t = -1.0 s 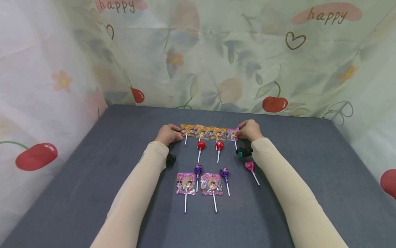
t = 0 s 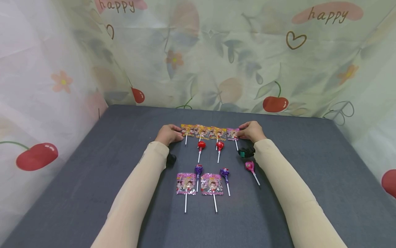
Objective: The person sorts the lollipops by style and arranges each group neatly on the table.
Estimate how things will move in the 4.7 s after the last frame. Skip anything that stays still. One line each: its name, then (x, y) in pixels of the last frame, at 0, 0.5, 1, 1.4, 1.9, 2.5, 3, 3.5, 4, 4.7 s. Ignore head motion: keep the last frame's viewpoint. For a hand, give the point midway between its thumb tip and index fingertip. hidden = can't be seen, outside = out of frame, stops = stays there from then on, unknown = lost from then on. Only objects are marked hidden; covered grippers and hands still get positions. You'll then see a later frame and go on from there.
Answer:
flat lollipop in pink wrapper: (212, 186) (212, 186) (212, 186) (212, 186) (212, 186) (213, 186) (213, 185) (212, 178) (213, 173) (233, 133)
right hand: (237, 131) (237, 130) (227, 116) (212, 140) (208, 171) (208, 178) (210, 177) (209, 171) (211, 165) (233, 126)

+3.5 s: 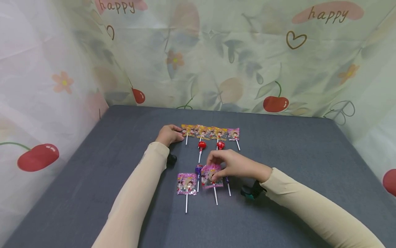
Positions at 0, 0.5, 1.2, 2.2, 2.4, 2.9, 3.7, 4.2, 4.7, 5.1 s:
flat lollipop in pink wrapper: (213, 178) (214, 174) (233, 133) (248, 127) (249, 130) (249, 134) stops
right hand: (209, 171) (211, 165) (233, 126) (250, 119) (251, 122) (251, 127) stops

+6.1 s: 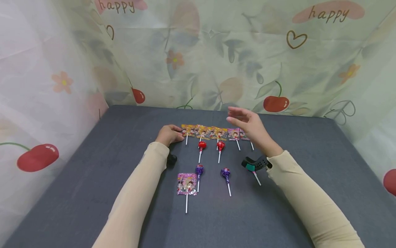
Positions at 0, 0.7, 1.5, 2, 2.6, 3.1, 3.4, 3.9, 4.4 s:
flat lollipop in pink wrapper: (187, 186) (187, 186) (187, 186) (187, 186) (187, 186) (186, 184) (186, 181) (189, 180) (194, 177)
right hand: (227, 114) (186, 164) (183, 175) (183, 176) (183, 178) (183, 176) (181, 173) (184, 173) (189, 171)

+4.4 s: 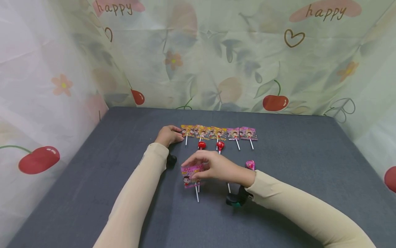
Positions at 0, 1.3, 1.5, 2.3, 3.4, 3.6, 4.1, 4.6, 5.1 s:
flat lollipop in pink wrapper: (194, 177) (251, 114) (257, 116) (264, 130) (263, 134) stops
right hand: (188, 171) (252, 109) (258, 110) (264, 123) (264, 128) stops

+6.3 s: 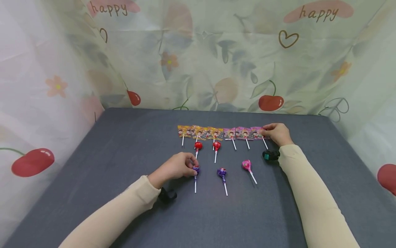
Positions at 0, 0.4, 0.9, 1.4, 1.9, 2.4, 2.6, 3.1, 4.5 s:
right hand: (260, 129) (260, 130) (260, 130) (260, 129) (260, 129) (250, 117) (239, 127) (220, 162) (217, 171)

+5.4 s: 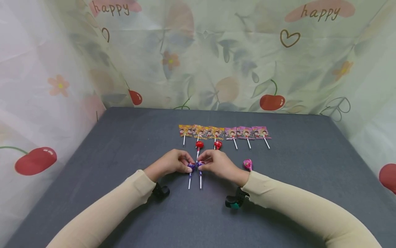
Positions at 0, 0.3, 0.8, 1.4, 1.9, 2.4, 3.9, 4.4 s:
right hand: (198, 163) (197, 165) (197, 165) (197, 165) (196, 165) (200, 162) (242, 158) (242, 162)

